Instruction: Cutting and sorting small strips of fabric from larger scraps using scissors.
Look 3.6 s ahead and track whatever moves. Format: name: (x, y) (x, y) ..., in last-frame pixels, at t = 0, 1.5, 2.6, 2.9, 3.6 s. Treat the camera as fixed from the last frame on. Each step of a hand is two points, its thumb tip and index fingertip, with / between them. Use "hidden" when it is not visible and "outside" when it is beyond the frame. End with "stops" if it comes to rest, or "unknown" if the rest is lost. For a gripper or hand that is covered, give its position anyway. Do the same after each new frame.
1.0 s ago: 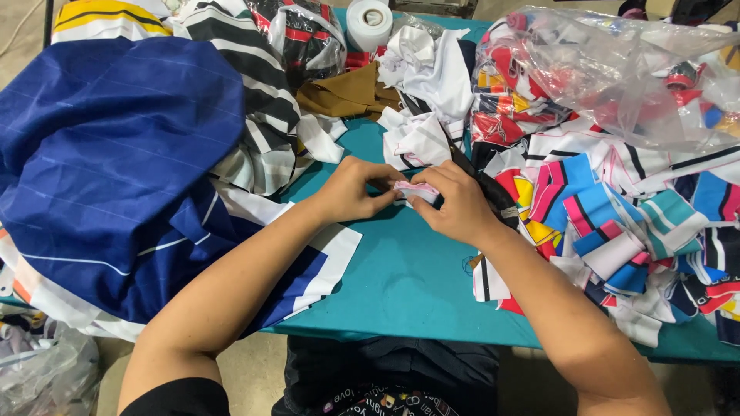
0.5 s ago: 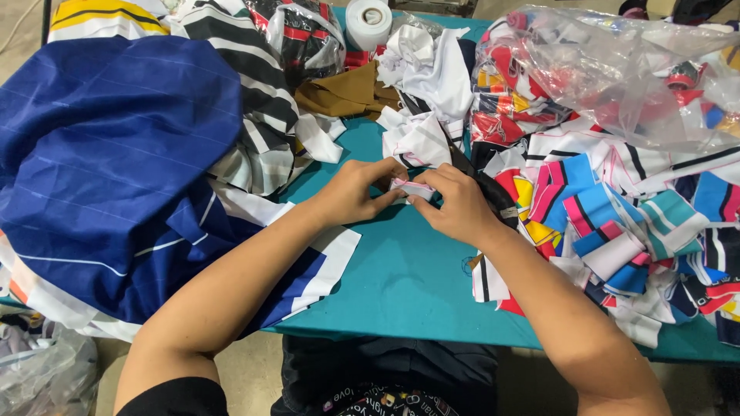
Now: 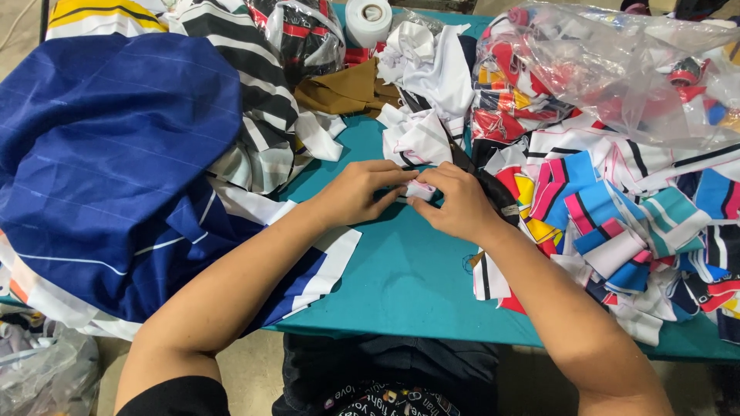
small white fabric strip with black stripe: (419, 191) (411, 192) (407, 196) (405, 191) (406, 180)
right hand: (413, 195)/(418, 188) (419, 196)/(414, 185) (424, 193)/(414, 192) (414, 198)/(411, 181) (419, 181)/(415, 172)

